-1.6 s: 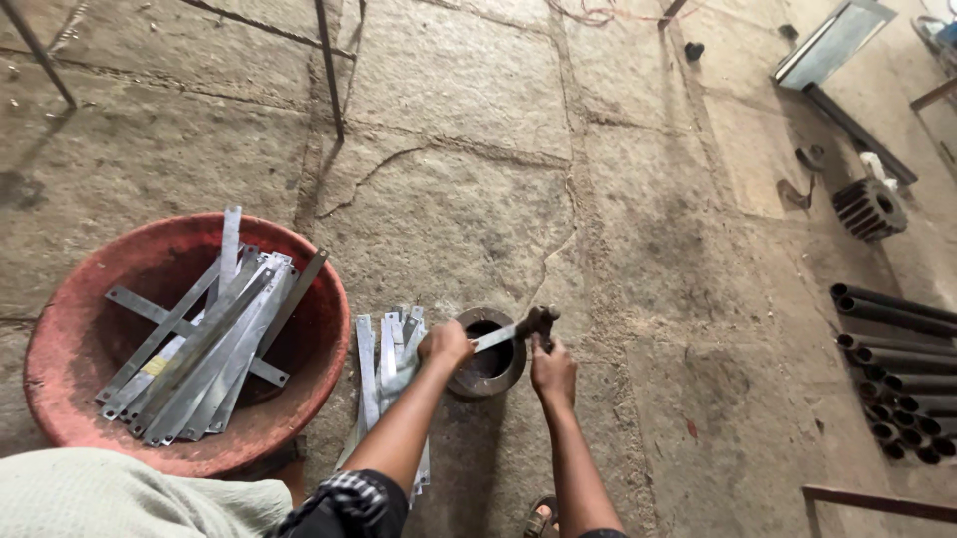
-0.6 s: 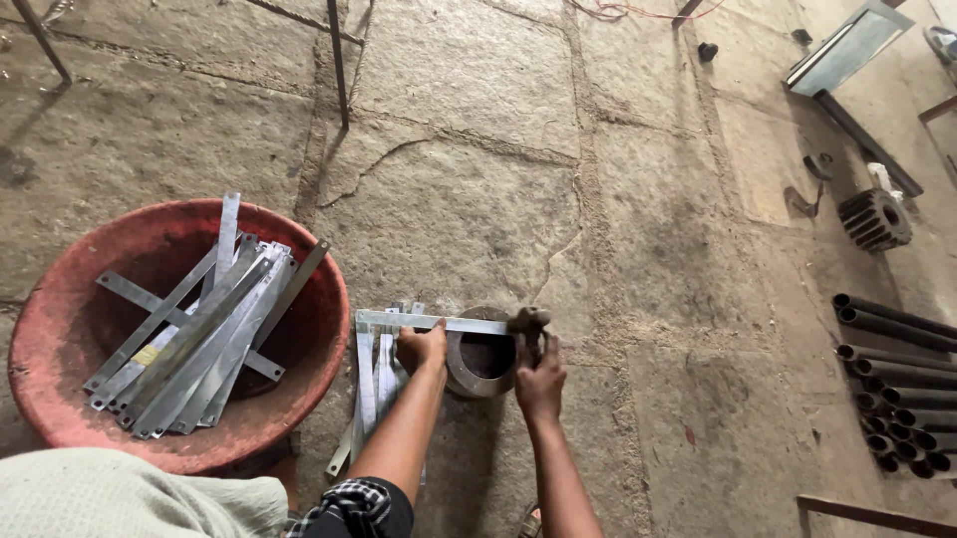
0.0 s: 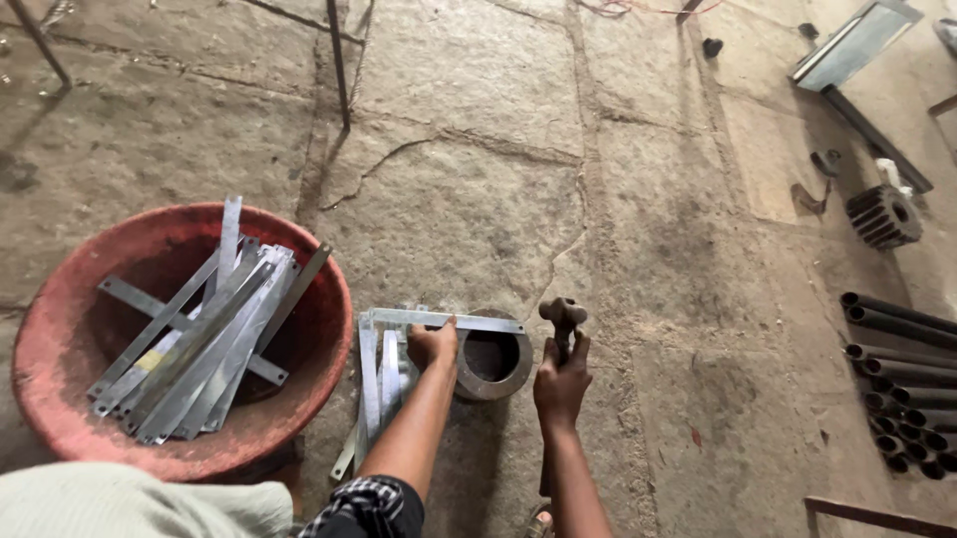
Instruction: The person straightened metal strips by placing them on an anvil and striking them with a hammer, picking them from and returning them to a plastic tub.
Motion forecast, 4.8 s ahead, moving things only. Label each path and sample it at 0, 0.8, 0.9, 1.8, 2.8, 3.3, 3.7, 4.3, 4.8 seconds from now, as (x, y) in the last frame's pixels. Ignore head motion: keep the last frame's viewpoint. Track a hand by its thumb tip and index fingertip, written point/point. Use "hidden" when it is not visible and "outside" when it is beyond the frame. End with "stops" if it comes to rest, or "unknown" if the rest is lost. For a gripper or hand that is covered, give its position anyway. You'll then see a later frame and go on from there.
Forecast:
ball-peen hammer: (561, 344) (547, 362) (550, 364) (552, 367) (548, 374) (546, 374) (549, 369) (539, 341) (551, 332)
flat metal strip: hidden (304, 317) (281, 353) (316, 322) (388, 332) (392, 352) (411, 407) hidden hidden
dark flat metal strip: (293, 299) (293, 299) (293, 299) (293, 299) (293, 299) (293, 299) (293, 299) (313, 304) (413, 336)
left hand: (453, 317)/(428, 325) (303, 324)/(307, 309) (278, 349)/(279, 338) (341, 288)/(337, 286) (391, 303)/(384, 309) (396, 325)/(386, 329) (324, 303)/(314, 301) (334, 270)/(323, 268) (417, 326)/(416, 325)
right hand: (550, 342)/(560, 326) (537, 371)/(558, 351) (538, 371)/(559, 354) (538, 372)/(560, 356) (539, 378)/(562, 362) (537, 377)/(557, 362) (537, 376)/(559, 361) (534, 352)/(545, 339) (537, 340)/(531, 363)

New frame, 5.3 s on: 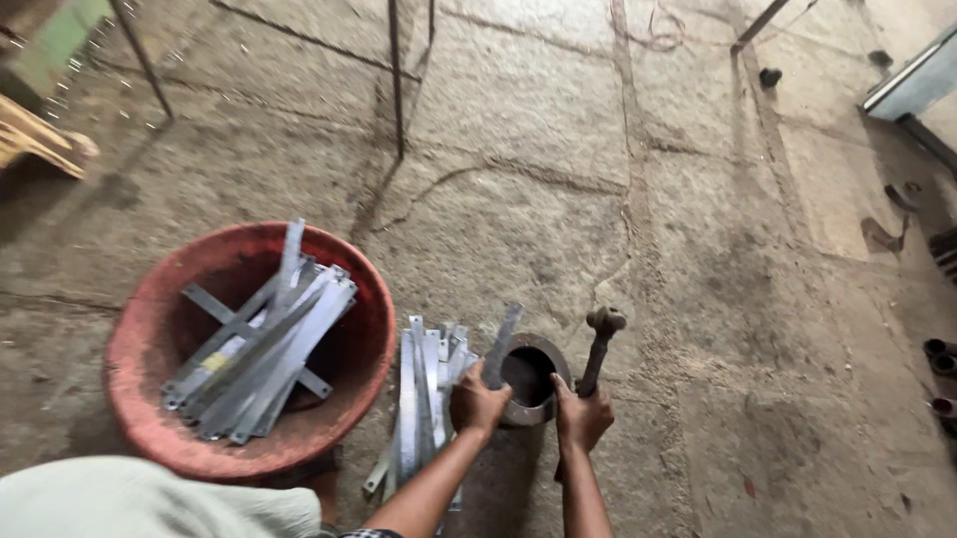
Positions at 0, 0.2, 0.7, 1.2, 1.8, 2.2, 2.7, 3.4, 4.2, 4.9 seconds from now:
ball-peen hammer: (594, 362) (580, 362) (577, 412) (586, 350) (560, 360) (551, 349) (584, 380) (580, 353) (585, 386) (585, 387)
dark flat metal strip: (492, 366) (495, 348) (514, 337) (447, 382) (447, 378) (447, 383) (464, 347) (429, 331) (413, 401) hidden
left hand: (511, 385)/(487, 357) (504, 383)/(483, 353) (516, 355)/(525, 334) (469, 358)/(460, 356) (475, 359)/(462, 360) (477, 357)/(465, 357) (479, 327)/(476, 326) (446, 320)/(439, 329) (433, 355)/(429, 351) (369, 335)/(346, 333)
right hand: (552, 377)/(576, 393) (552, 374)/(570, 389) (537, 401)/(556, 433) (576, 365)/(579, 394) (553, 382)/(558, 403) (544, 371)/(552, 386) (571, 397)/(568, 431) (557, 375)/(551, 394) (573, 405)/(582, 425) (574, 406)/(579, 427)

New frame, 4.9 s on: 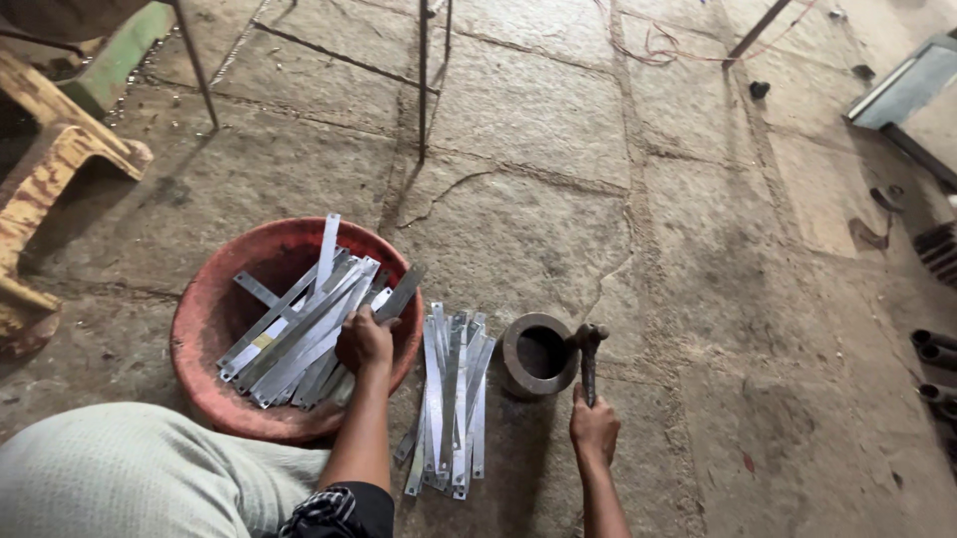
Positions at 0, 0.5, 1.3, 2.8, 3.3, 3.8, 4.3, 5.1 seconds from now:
ball-peen hammer: (589, 368) (590, 373) (554, 338) (590, 364) (579, 358) (601, 358) (605, 359) (613, 361)
flat metal strip: (374, 321) (376, 329) (465, 338) (480, 319) (463, 379) hidden hidden hidden
flat metal strip: hidden hidden hidden (156, 269) (156, 269) (156, 269) (146, 265) (488, 344)
left hand: (391, 320)/(371, 318) (414, 306)/(397, 300) (495, 342)/(490, 326) (478, 312)/(465, 308) (484, 354)/(466, 334) (174, 210)/(175, 213) (136, 248)/(117, 248) (485, 345)/(469, 337)
right hand: (580, 384)/(584, 406) (582, 388)/(584, 412) (556, 355)/(561, 372) (579, 376)/(580, 397) (570, 377)/(571, 397) (585, 379)/(582, 397) unknown

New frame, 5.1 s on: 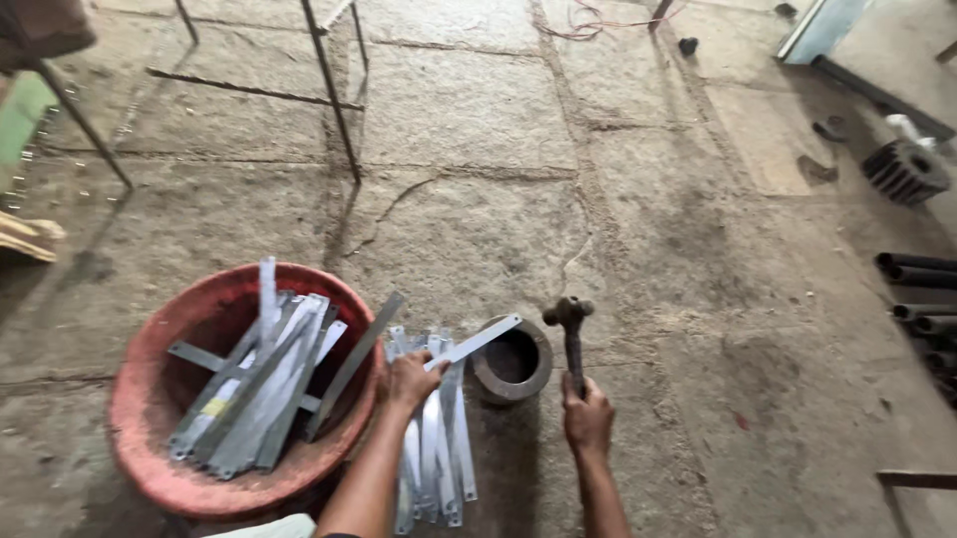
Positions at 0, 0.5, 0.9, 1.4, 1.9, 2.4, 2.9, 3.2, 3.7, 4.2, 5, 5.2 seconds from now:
ball-peen hammer: (574, 350) (547, 334) (561, 328) (574, 324) (539, 347) (567, 343) (556, 348) (556, 349) (558, 336) (525, 334) (586, 317) (583, 318)
flat metal strip: (356, 365) (356, 365) (356, 365) (356, 365) (356, 365) (356, 365) (356, 365) (359, 352) (436, 335) (435, 331) (457, 302) (446, 303)
flat metal strip: (449, 356) (448, 350) (460, 337) (443, 304) (446, 303) (435, 342) (436, 408) hidden hidden hidden hidden hidden
left hand: (447, 357)/(430, 351) (446, 357)/(430, 352) (455, 344)/(452, 337) (470, 306)/(463, 317) (473, 306)/(463, 315) (448, 356)/(443, 355) (423, 371)/(406, 368) (379, 334)/(365, 334) (473, 328)/(461, 324) (470, 322)/(460, 319) (451, 284)/(443, 285) (437, 291)/(420, 292)
right hand: (564, 368)/(565, 392) (541, 358)/(546, 371) (553, 348)/(554, 370) (563, 353)/(562, 376) (529, 369)/(535, 383) (557, 360)/(557, 385) (549, 370)/(552, 391) (549, 372)/(550, 394) (551, 361)/(553, 385) (527, 359)/(527, 379) (574, 343)/(567, 368) (570, 347)/(567, 371)

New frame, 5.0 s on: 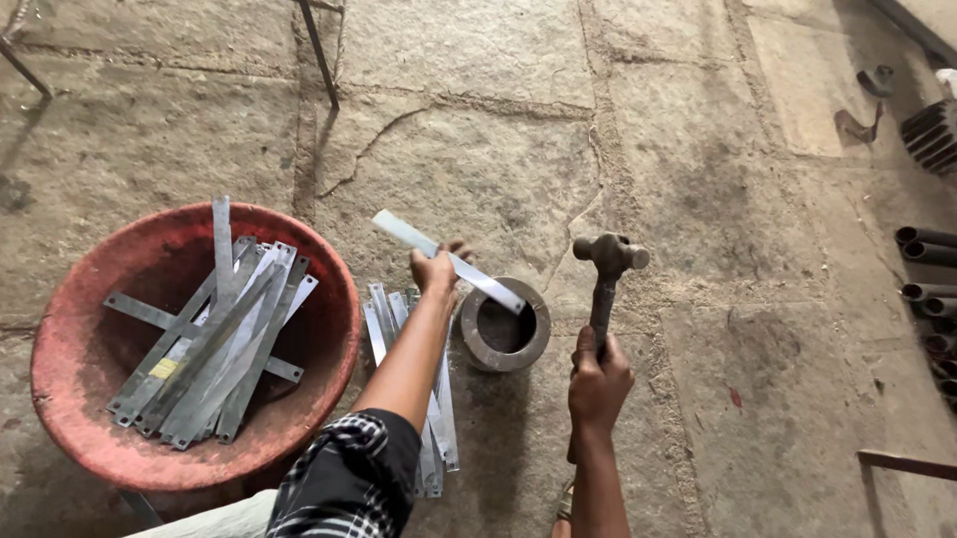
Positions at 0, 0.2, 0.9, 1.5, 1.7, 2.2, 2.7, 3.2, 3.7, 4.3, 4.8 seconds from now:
ball-peen hammer: (603, 299) (600, 300) (528, 311) (560, 337) (561, 338) (561, 343) (587, 296) (559, 317) (656, 297) (532, 308) (606, 302)
flat metal strip: (450, 262) (438, 262) (429, 265) (436, 367) (436, 367) hidden hidden hidden hidden hidden hidden
flat metal strip: hidden hidden hidden hidden (261, 349) (427, 286) (435, 287) (452, 262) (433, 259) (436, 261) (460, 281)
left hand: (444, 241)/(435, 241) (428, 248)/(409, 247) (423, 248)/(397, 249) (370, 288)/(354, 279) (286, 329)/(269, 321) (435, 279)/(436, 276) (465, 286)/(458, 282) (464, 259)/(457, 258) (431, 252)/(401, 253) (436, 245)/(415, 239) (486, 287)/(492, 275)
right hand: (587, 327)/(576, 354) (583, 333)/(577, 359) (529, 338)/(538, 354) (552, 358)/(555, 375) (550, 360)/(554, 376) (552, 364)/(557, 377) (570, 330)/(567, 349) (550, 341)/(549, 359) (612, 334)/(601, 347) (530, 337)/(530, 359) (591, 330)/(581, 355)

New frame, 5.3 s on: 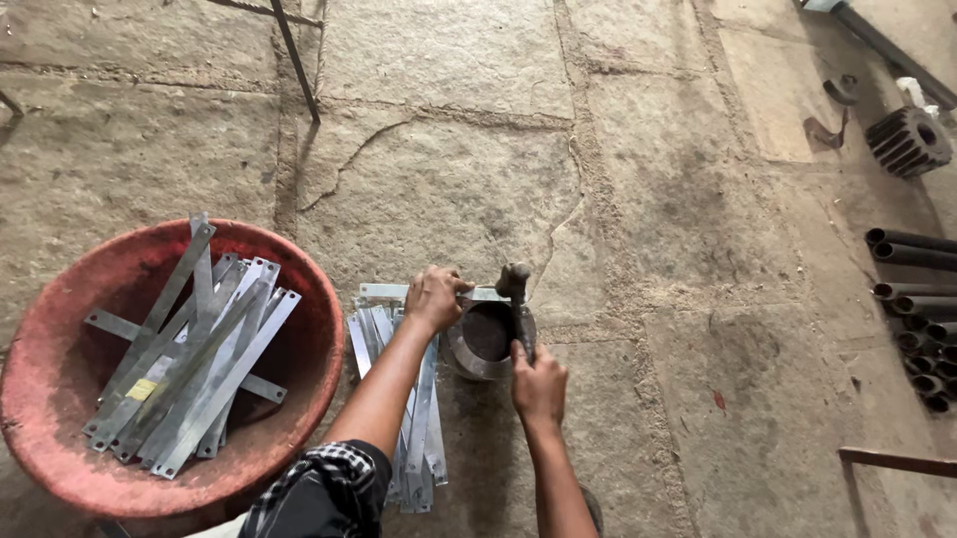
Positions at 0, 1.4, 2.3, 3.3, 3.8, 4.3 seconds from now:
ball-peen hammer: (519, 311) (525, 313) (548, 343) (537, 317) (517, 297) (549, 313)
flat metal strip: (227, 383) (227, 383) (231, 384) (409, 309) (409, 311) (437, 265)
left hand: (460, 296)/(473, 287) (446, 285)/(442, 289) (256, 365)/(230, 361) (443, 296)/(418, 295) (439, 296)/(416, 296) (450, 261)/(444, 257)
right hand: (522, 340)/(521, 360) (523, 339)/(537, 349) (538, 347)/(538, 354) (537, 323)/(535, 340) (511, 311)/(514, 321) (543, 315)/(533, 335)

